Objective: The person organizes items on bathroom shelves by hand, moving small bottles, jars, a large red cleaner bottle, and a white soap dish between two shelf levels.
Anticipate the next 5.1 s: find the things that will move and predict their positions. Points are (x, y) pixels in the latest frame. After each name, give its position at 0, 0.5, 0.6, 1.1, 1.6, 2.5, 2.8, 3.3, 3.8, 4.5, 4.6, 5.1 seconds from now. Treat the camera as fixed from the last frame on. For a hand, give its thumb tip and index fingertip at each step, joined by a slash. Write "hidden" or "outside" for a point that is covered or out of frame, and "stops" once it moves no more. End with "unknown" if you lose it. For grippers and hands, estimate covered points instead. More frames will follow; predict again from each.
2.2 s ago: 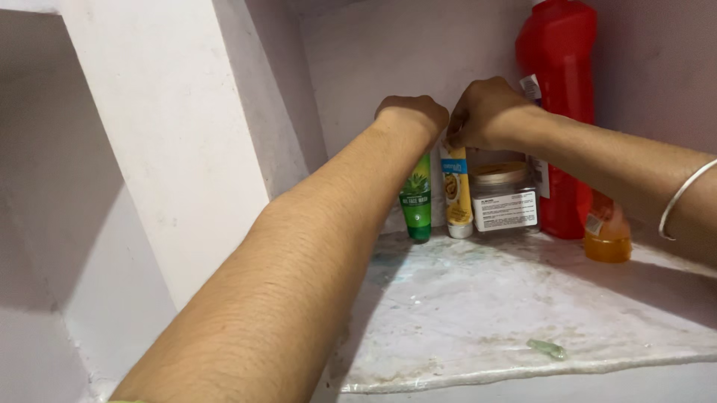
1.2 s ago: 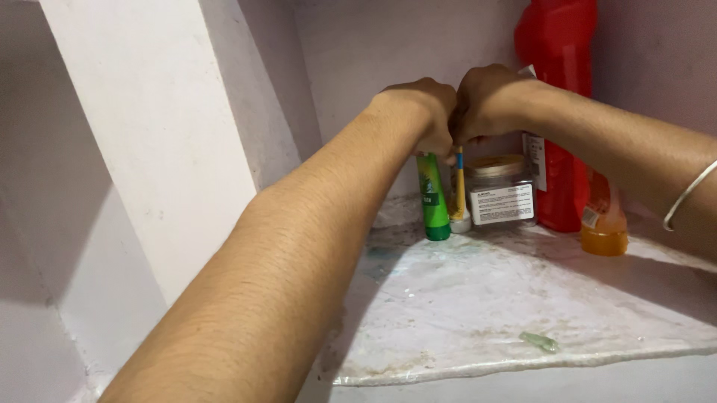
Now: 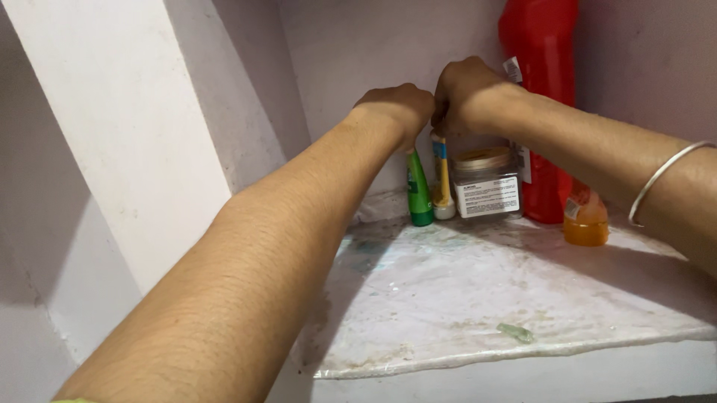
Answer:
green face wash tube: (418, 186) (416, 190) (414, 188) (413, 191) (403, 197) stops
orange translucent tube: (585, 208) (585, 208) (585, 208) (585, 208) (587, 196) (522, 175) (491, 174) (452, 187) (400, 199) (388, 208) stops
left hand: (403, 149)/(413, 128) (409, 154)/(421, 129) (412, 150)/(419, 129) (424, 134)/(433, 118) (424, 134)/(430, 126) (462, 141)/(460, 113) (453, 145)/(453, 129) (420, 139)/(437, 122) (372, 109)/(347, 90) (373, 125)/(362, 114) (372, 127)/(361, 117) (367, 127)/(359, 111)
right hand: (441, 134)/(440, 120) (442, 138)/(440, 118) (444, 135)/(439, 117) (519, 137)/(515, 126) (565, 136)/(575, 120) (525, 119)/(516, 109) (495, 123)/(498, 109) (451, 138)/(456, 124) (385, 145)/(394, 135) (354, 151)/(362, 142) (349, 150)/(360, 142) (347, 146)/(357, 137)

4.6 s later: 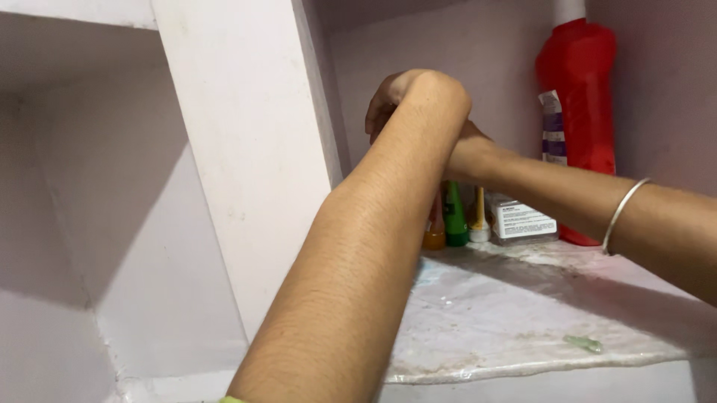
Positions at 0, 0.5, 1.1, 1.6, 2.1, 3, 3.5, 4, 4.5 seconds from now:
orange translucent tube: (436, 217) (435, 218) (432, 208) (419, 202) stops
left hand: (423, 143)/(409, 134) (418, 143)/(407, 129) (420, 141)/(410, 132) (466, 152)/(468, 136) (611, 205)/(542, 147) outside/(673, 372) outside outside/(560, 387) (577, 382)/(564, 382)
right hand: (400, 164)/(407, 157) (395, 160)/(402, 153) (414, 156)/(413, 131) (562, 168)/(539, 155) (658, 221)/(625, 189) outside/(709, 386) outside outside/(616, 397) outside/(577, 376)

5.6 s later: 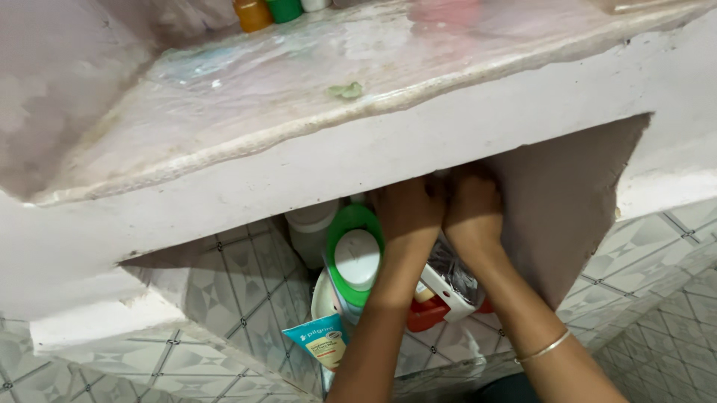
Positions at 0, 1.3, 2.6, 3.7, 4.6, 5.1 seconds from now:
left hand: (440, 183)/(424, 169) (453, 300)/(393, 261) unknown
right hand: (437, 183)/(447, 187) (441, 306)/(449, 229) unknown

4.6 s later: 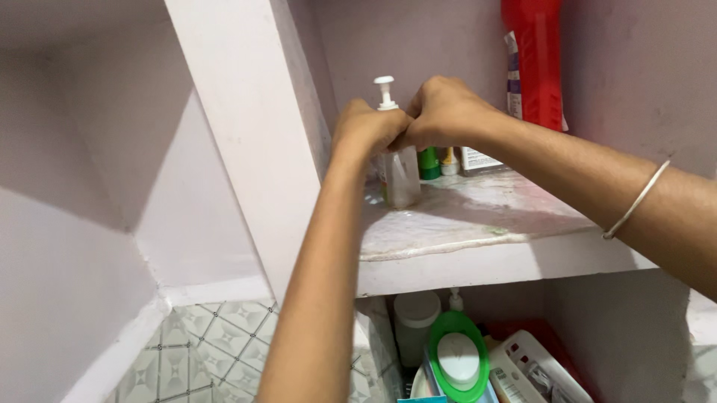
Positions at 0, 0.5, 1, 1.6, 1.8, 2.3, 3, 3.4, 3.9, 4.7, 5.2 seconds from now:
clear pump bottle: (398, 159) (401, 153) (399, 152) (394, 151) (395, 152) (391, 150) (392, 149) (391, 150) (393, 149) (396, 155) (386, 138)
left hand: (407, 128)/(392, 135) (413, 131)/(389, 134) (407, 127)/(392, 129) (402, 119)/(383, 119) (400, 120)/(380, 118) (399, 120)/(378, 119) (398, 123)/(383, 124) (399, 124)/(381, 125) (400, 118)/(377, 122) (395, 102)/(369, 89) (404, 114)/(392, 110)
right hand: (398, 149)/(417, 137) (406, 145)/(416, 131) (406, 150)/(414, 131) (410, 139)/(411, 128) (414, 131)/(406, 115) (428, 129)/(400, 110) (441, 126)/(404, 118) (443, 122)/(402, 115) (438, 111)/(405, 101) (440, 103)/(414, 91) (434, 99)/(418, 98)

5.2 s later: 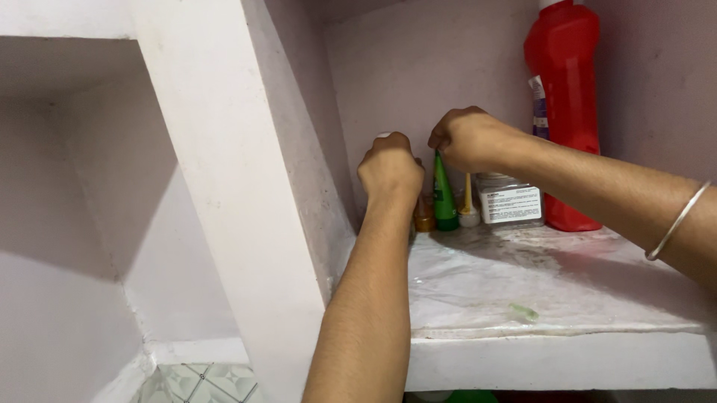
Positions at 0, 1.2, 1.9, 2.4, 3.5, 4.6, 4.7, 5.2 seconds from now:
green face wash tube: (443, 193) (443, 193) (443, 196) (445, 198) (428, 206) stops
orange translucent tube: (423, 204) (423, 204) (423, 204) (425, 203) (411, 225) (412, 221) (412, 223) (414, 232)
clear pump bottle: (394, 188) (399, 192) (381, 189) (365, 198) stops
left hand: (416, 161)/(402, 156) (407, 182)/(384, 168) (385, 178)/(373, 166) (425, 153)/(402, 156) (414, 160)/(391, 153) (402, 164)/(387, 155) (407, 154)/(393, 151) (421, 167)/(405, 156)
right hand: (451, 147)/(433, 144) (470, 171)/(427, 165) (464, 172)/(427, 163) (463, 174)/(431, 162) (444, 178)/(425, 171) (450, 189)/(415, 180) (449, 189)/(419, 191) (459, 168)/(445, 167)

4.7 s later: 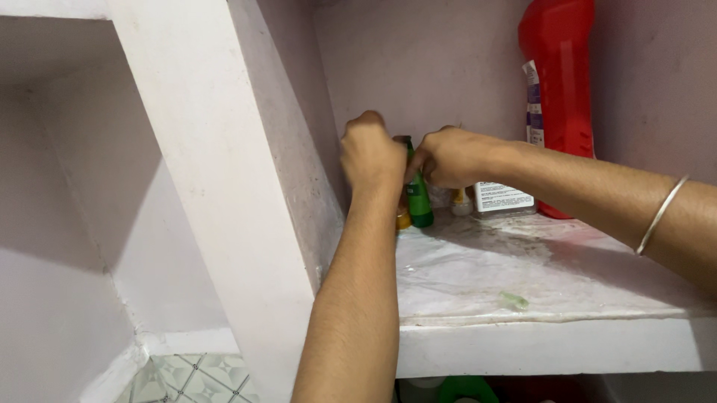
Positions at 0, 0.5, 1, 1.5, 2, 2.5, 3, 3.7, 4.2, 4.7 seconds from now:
yellow tube with white cap: (460, 199) (460, 199) (460, 199) (446, 182) (446, 183) (445, 173) (435, 177) stops
clear jar with gold lid and white label: (504, 191) (504, 191) (504, 191) (504, 191) (504, 191) (504, 191) (504, 191) (500, 189) (490, 189) (470, 192)
left hand: (397, 139)/(383, 136) (412, 153)/(396, 142) (410, 149)/(396, 139) (413, 149)/(393, 141) (417, 148)/(392, 141) (403, 146)/(391, 138) (417, 145)/(395, 138) (419, 142)/(397, 135) (417, 140)/(395, 133) (421, 137)/(395, 129)
right hand: (440, 175)/(410, 177) (450, 153)/(436, 153) (456, 146)/(441, 132) (451, 150)/(443, 143) (443, 149)/(441, 145) (447, 146)/(442, 121) (430, 155)/(432, 128) (486, 178)/(505, 153) (476, 186)/(498, 162) (466, 143)/(489, 117)

